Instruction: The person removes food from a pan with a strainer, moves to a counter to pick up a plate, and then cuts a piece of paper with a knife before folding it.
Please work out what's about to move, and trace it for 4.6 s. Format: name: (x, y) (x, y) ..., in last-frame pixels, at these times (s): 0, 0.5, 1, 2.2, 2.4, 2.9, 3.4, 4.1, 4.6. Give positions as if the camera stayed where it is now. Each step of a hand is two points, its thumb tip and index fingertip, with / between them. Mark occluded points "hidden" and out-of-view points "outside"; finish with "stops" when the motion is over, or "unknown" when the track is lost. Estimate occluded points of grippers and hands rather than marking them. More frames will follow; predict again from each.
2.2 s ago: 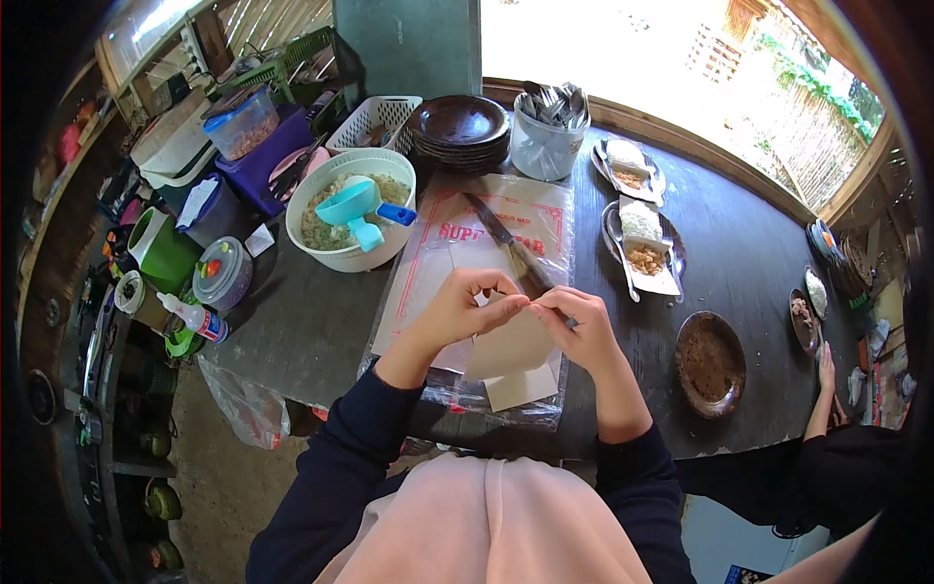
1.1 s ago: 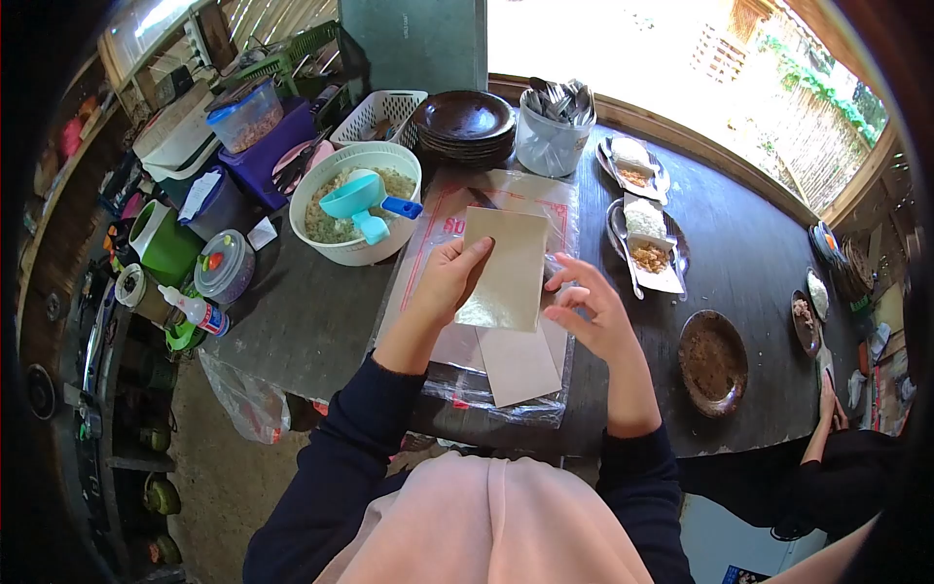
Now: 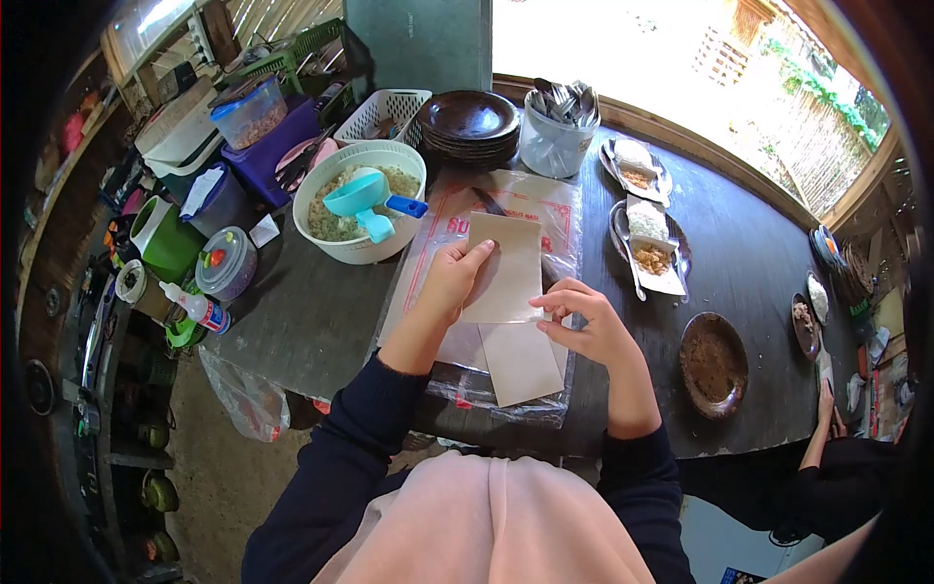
brown paper strip: (504, 269) (502, 267) (502, 266) (527, 305) (528, 310) (532, 297) (543, 285) stops
left hand: (489, 242)/(498, 248) (488, 243)/(497, 245) (486, 242)/(496, 244) (518, 270)/(538, 265) (520, 269)/(540, 269) (510, 258)/(534, 259) (531, 273)/(548, 278) (537, 278)/(547, 289) (539, 276)/(547, 286)
right hand: (544, 327)/(534, 304) (541, 328)/(540, 320) (542, 326)/(540, 317) (568, 290)/(585, 244) (567, 294)/(573, 264) (553, 298)/(553, 280) (561, 286)/(560, 269) (562, 283)/(578, 292) (564, 280)/(579, 284)

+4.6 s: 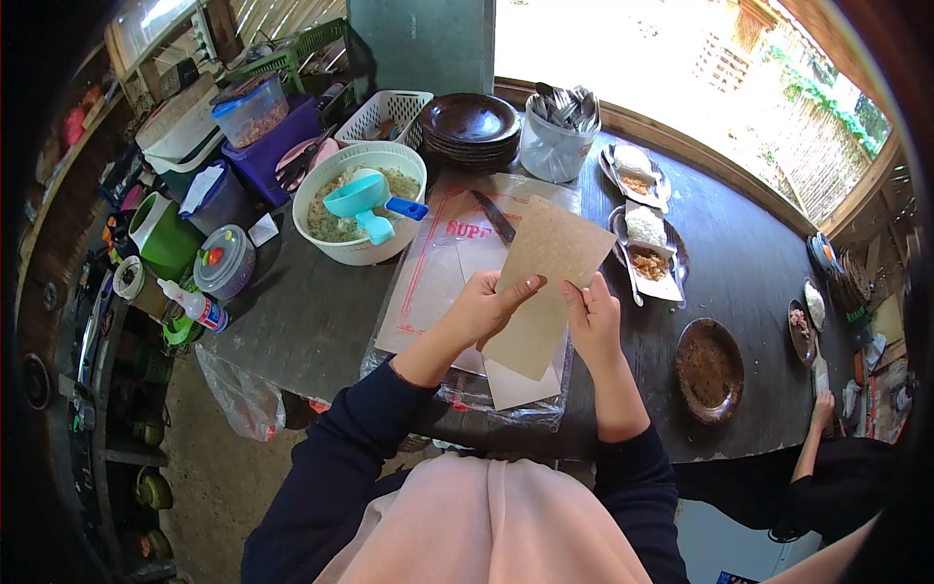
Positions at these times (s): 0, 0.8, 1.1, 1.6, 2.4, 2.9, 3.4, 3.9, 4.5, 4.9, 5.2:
brown paper strip: (543, 286) (550, 278) (552, 277) (549, 281) (545, 288) (547, 279) (549, 274) (537, 263) (538, 268) (544, 267) (538, 273)
left hand: (538, 280)/(546, 290) (534, 282)/(543, 291) (533, 282)/(532, 301) (536, 283)/(536, 304) (530, 282)/(530, 300) (527, 275)/(524, 299) (519, 264)/(522, 263) (505, 257)/(503, 235) (505, 258)/(507, 240) (510, 261)/(517, 253) (529, 279)/(533, 285)
right hand: (563, 285)/(577, 289) (562, 284)/(572, 276) (559, 285)/(568, 274) (548, 294)/(567, 261) (550, 295)/(544, 285) (557, 288)/(549, 279) (565, 279)/(560, 267) (572, 279)/(583, 256) (577, 275)/(581, 252) (579, 275)/(574, 261) (571, 278)/(567, 272)

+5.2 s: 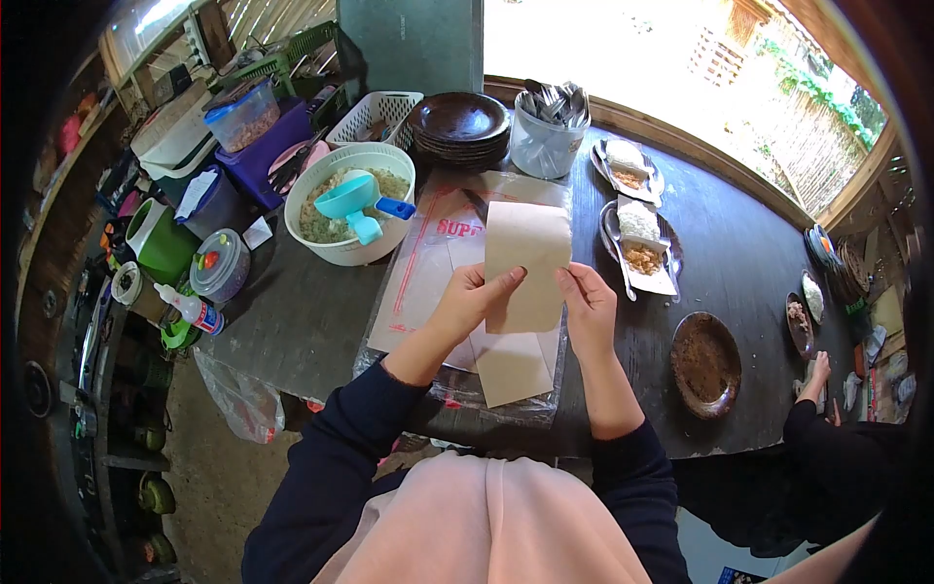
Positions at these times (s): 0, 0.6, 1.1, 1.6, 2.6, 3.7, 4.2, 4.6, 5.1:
brown paper strip: (527, 269) (525, 271) (536, 284) (542, 291) (532, 277) (541, 267) (524, 277) (533, 289) (530, 288)
left hand: (517, 275)/(522, 281) (517, 269)/(517, 288) (525, 288)/(520, 305) (528, 296)/(513, 316) (520, 285)/(519, 294) (508, 275)/(515, 279) (519, 279)/(516, 291) (528, 293)/(523, 304) (513, 288)/(490, 311)
right hand: (560, 274)/(556, 267) (558, 275)/(554, 267) (533, 294)/(534, 278) (534, 300)/(534, 289) (544, 292)/(544, 289) (556, 289)/(555, 288) (545, 297)/(546, 304) (533, 301)/(527, 292) (550, 302)/(545, 296)

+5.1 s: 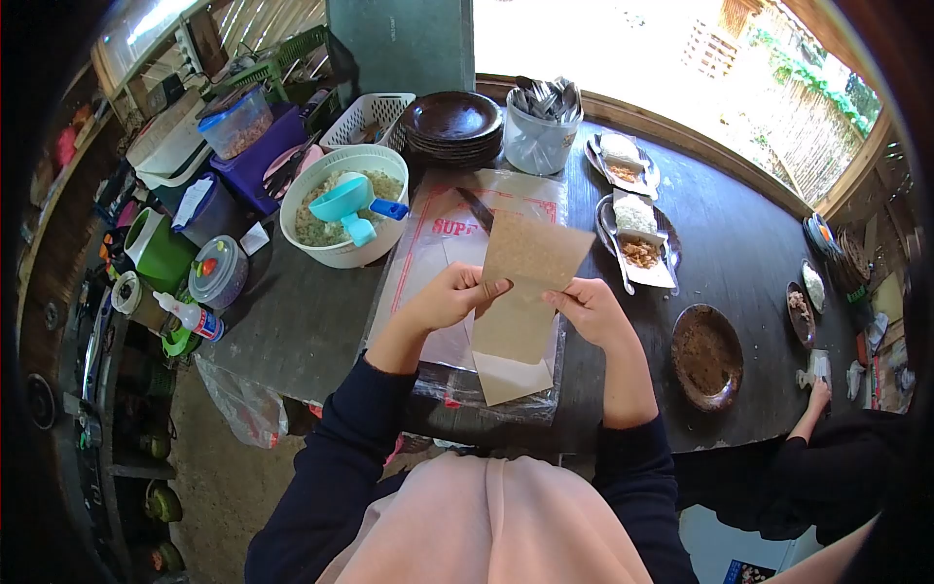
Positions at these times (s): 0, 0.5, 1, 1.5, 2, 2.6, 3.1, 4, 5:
brown paper strip: (525, 285) (527, 268) (528, 254) (532, 289) (536, 245) (541, 248) (539, 246) (538, 237) (539, 236)
left hand: (508, 286)/(486, 309) (499, 271)/(490, 293) (495, 261)/(503, 254) (503, 287)/(512, 271) (506, 266)/(490, 234) (511, 265)/(514, 266) (507, 263)/(509, 258) stops
right hand: (546, 298)/(542, 293) (547, 291)/(544, 288) (566, 276)/(560, 264) (550, 296)/(550, 274) (551, 280)/(546, 269) (550, 278)/(547, 269) (547, 278)/(545, 271) (535, 287)/(540, 262) unknown

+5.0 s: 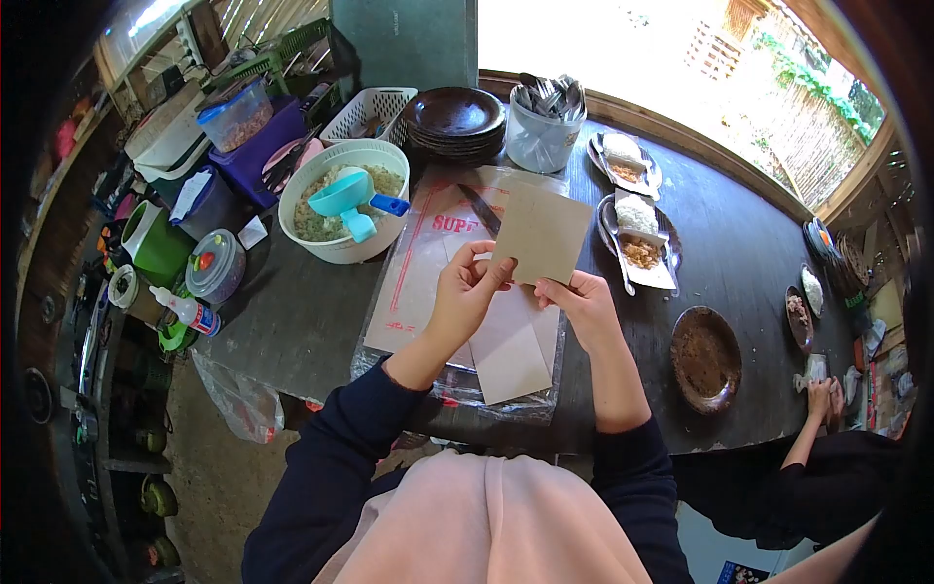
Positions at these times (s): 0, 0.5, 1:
left hand: (509, 262)/(509, 251) (520, 279)/(526, 282) (514, 272)/(521, 274)

